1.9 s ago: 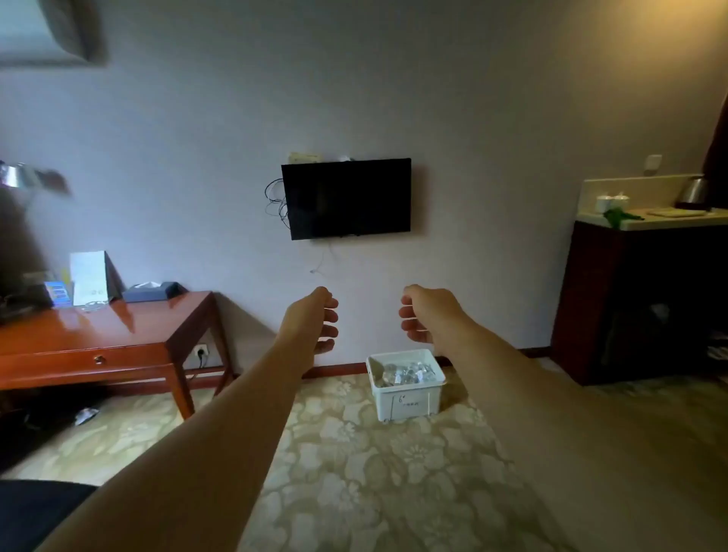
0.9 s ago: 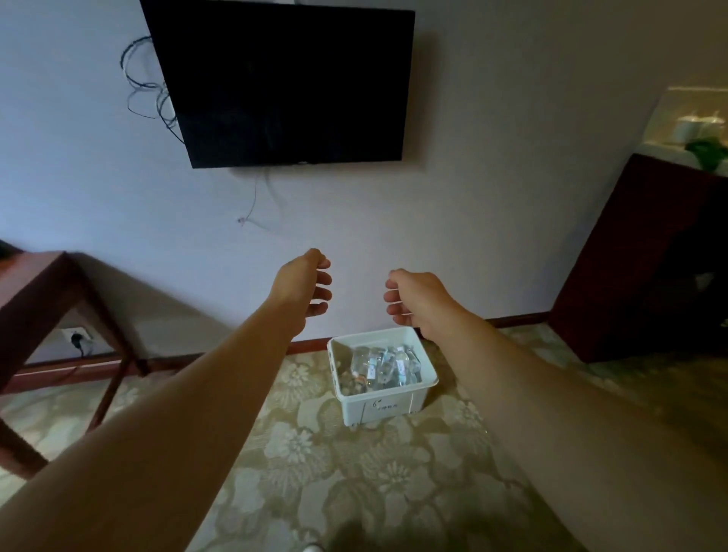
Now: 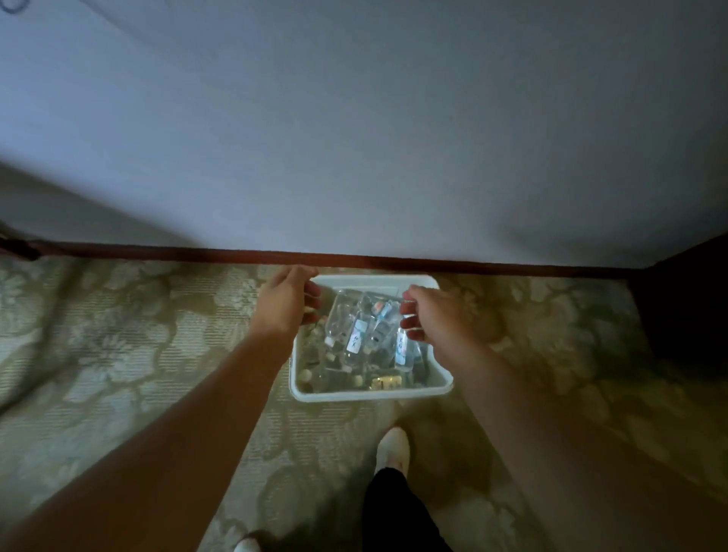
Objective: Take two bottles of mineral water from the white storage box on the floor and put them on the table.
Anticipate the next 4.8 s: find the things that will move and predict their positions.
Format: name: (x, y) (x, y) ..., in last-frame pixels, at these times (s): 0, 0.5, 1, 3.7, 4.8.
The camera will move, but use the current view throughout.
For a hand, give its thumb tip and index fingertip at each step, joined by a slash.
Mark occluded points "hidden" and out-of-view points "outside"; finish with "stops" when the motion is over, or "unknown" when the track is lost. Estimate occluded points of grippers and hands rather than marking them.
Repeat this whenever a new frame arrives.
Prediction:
left hand: (306, 275)/(318, 276) (336, 303)/(342, 304) (341, 342)/(318, 325) unknown
right hand: (410, 292)/(401, 300) (379, 320)/(376, 324) (349, 335)/(368, 338) unknown

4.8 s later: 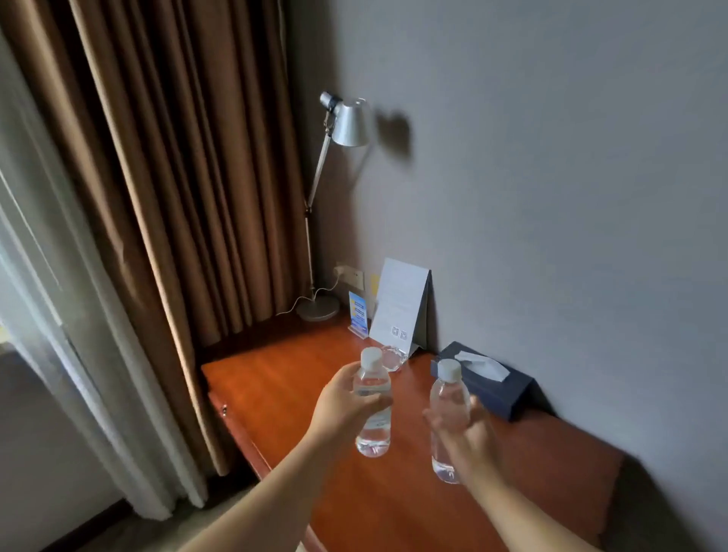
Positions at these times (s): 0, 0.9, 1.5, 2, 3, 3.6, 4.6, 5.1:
clear water bottle with white cap: (372, 405) (405, 351) (409, 353) (403, 346) (402, 351) (410, 348) (392, 317) hidden
clear water bottle with white cap: (449, 422) (431, 367) (430, 366) (426, 364) (420, 352) (419, 345) (406, 322) hidden
left hand: (395, 398)/(372, 368) (411, 351)/(411, 340) (413, 356)/(419, 342) (407, 352)/(406, 320) (407, 349)/(414, 343) (420, 351)/(426, 340) (512, 325)/(504, 331) unknown
right hand: (425, 409)/(447, 402) (414, 366)/(438, 361) (414, 372)/(441, 363) (421, 370)/(457, 370) (435, 347)/(437, 340) (434, 349)/(433, 336) (543, 341)/(529, 350) unknown

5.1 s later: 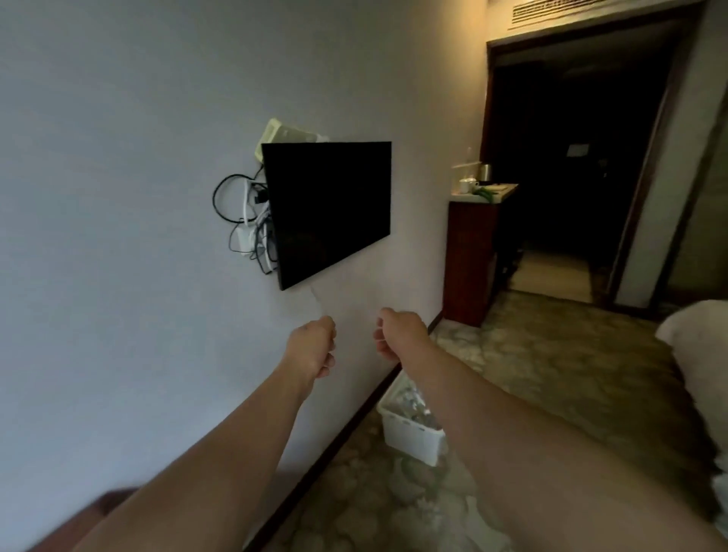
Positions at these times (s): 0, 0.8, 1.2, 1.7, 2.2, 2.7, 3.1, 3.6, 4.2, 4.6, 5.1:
clear water bottle with white cap: hidden hidden hidden (420, 399) (420, 399) (420, 399) (424, 401) (425, 349) (406, 290) (453, 246) (522, 279)
clear water bottle with white cap: hidden hidden hidden (434, 382) (434, 382) (431, 389) (432, 389) (419, 336) (406, 279) (421, 232) (437, 260)
left hand: (330, 329)/(335, 338) (436, 270)/(439, 273) (432, 279)/(434, 282) (426, 323)/(429, 321) (419, 368)/(420, 367) (429, 396)/(414, 402) (431, 397)/(420, 404) (420, 350)/(416, 342) (409, 278)/(398, 287) (448, 240)/(448, 231) (508, 262)/(524, 264)
right hand: (383, 315)/(375, 330) (478, 271)/(473, 276) (466, 277)/(464, 280) (451, 315)/(452, 317) (434, 355)/(437, 362) (431, 394)/(434, 387) (433, 393)/(436, 392) (419, 334)/(420, 345) (408, 277)/(406, 283) (430, 233)/(429, 236) (461, 254)/(439, 255)

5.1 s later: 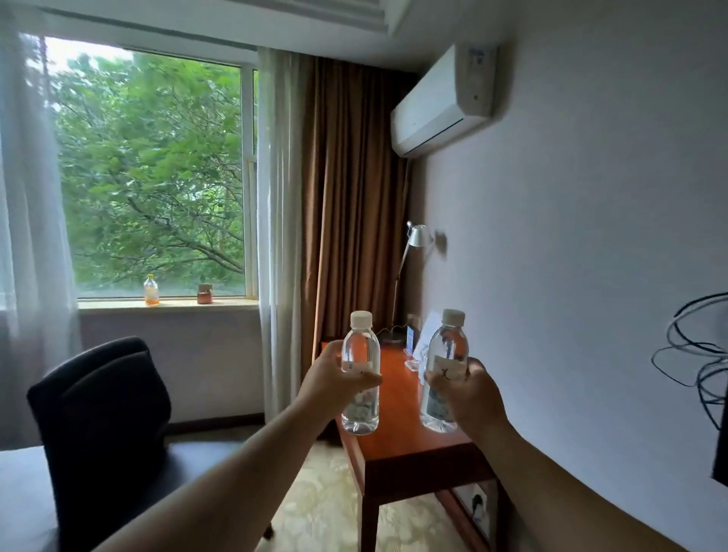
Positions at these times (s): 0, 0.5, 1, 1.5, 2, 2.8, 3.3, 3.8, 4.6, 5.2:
clear water bottle with white cap: (429, 367) (429, 367) (429, 367) (429, 367) (429, 367) (429, 367) (425, 369) (426, 362) (414, 333) hidden
clear water bottle with white cap: (361, 374) (340, 322) (335, 312) (396, 344) (419, 357) (421, 354) (421, 351) (421, 351) (421, 351) hidden
clear water bottle with white cap: (445, 372) (411, 334) (401, 331) (430, 358) (426, 373) (438, 374) (438, 370) (439, 369) (420, 346) hidden
left hand: (383, 377)/(356, 345) (353, 324)/(339, 308) (345, 319)/(340, 305) (403, 356)/(406, 348) (427, 371)/(429, 367) (433, 368)/(445, 361) (419, 362)/(440, 358) (427, 360)/(434, 355) (440, 335)/(437, 335) (522, 399)/(531, 407)
right hand: (427, 370)/(441, 365) (398, 332)/(408, 333) (394, 333)/(404, 336) (425, 363)/(438, 365) (421, 381)/(431, 377) (436, 388)/(449, 383) (436, 383)/(449, 378) (438, 384)/(450, 379) (454, 345)/(452, 349) (549, 448)/(549, 463)

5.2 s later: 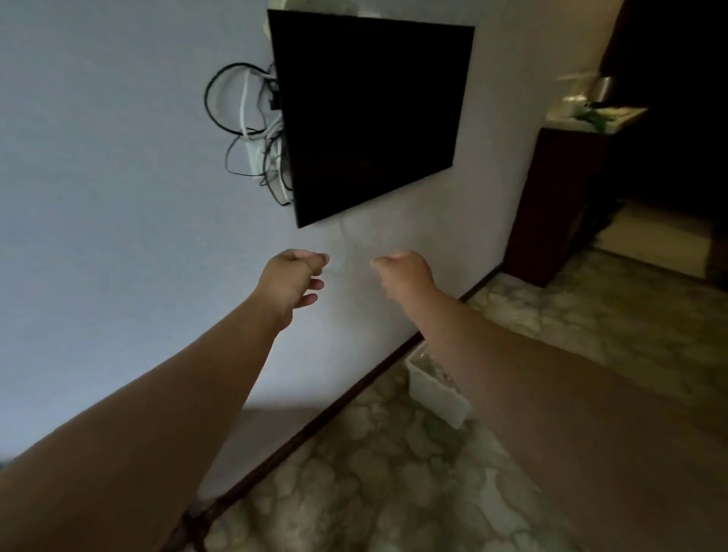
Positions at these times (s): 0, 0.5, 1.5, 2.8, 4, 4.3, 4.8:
clear water bottle with white cap: hidden hidden hidden (445, 247) (7, 433) outside outside
clear water bottle with white cap: hidden hidden hidden (468, 235) (158, 327) outside outside
left hand: (327, 257)/(323, 260) (459, 241)/(458, 244) (441, 336)/(439, 333) (449, 256)/(432, 260) (43, 374)/outside outside outside
right hand: (375, 263)/(376, 275) (504, 255)/(506, 259) (482, 335)/(484, 335) (455, 249)/(445, 258) (105, 367)/(84, 362) outside outside

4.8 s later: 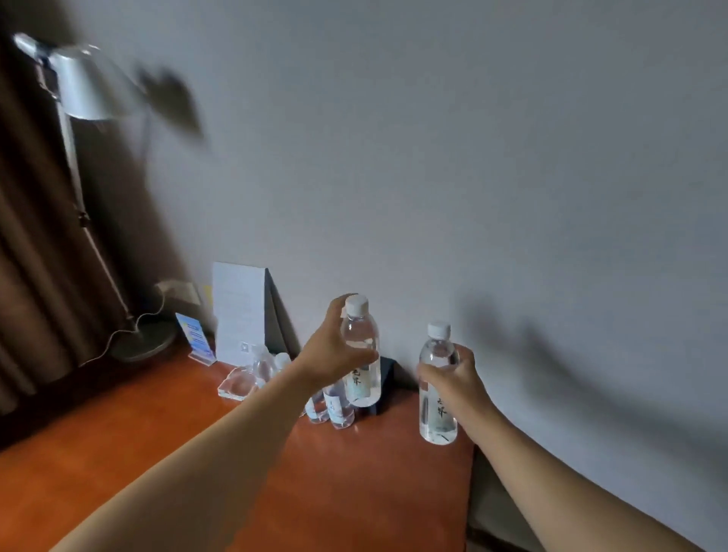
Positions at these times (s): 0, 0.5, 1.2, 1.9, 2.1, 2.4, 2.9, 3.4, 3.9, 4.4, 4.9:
clear water bottle with white cap: (359, 352) (364, 392) (351, 395) (351, 398) (350, 398) (348, 399) (342, 403) hidden hidden hidden hidden
clear water bottle with white cap: (438, 384) (383, 391) (368, 396) (369, 401) (368, 399) (366, 402) (367, 411) hidden hidden hidden hidden
left hand: (371, 353)/(361, 309) (380, 407)/(381, 370) (359, 394)/(361, 378) (352, 371)/(362, 373) (350, 376)/(359, 374) (351, 378)/(358, 376) (421, 353)/(430, 328) outside unknown
right hand: (415, 371)/(433, 353) (383, 397)/(417, 385) (383, 418)/(390, 402) (382, 415)/(392, 399) (380, 412)/(389, 397) (379, 414)/(385, 400) (500, 429)/(525, 410) unknown

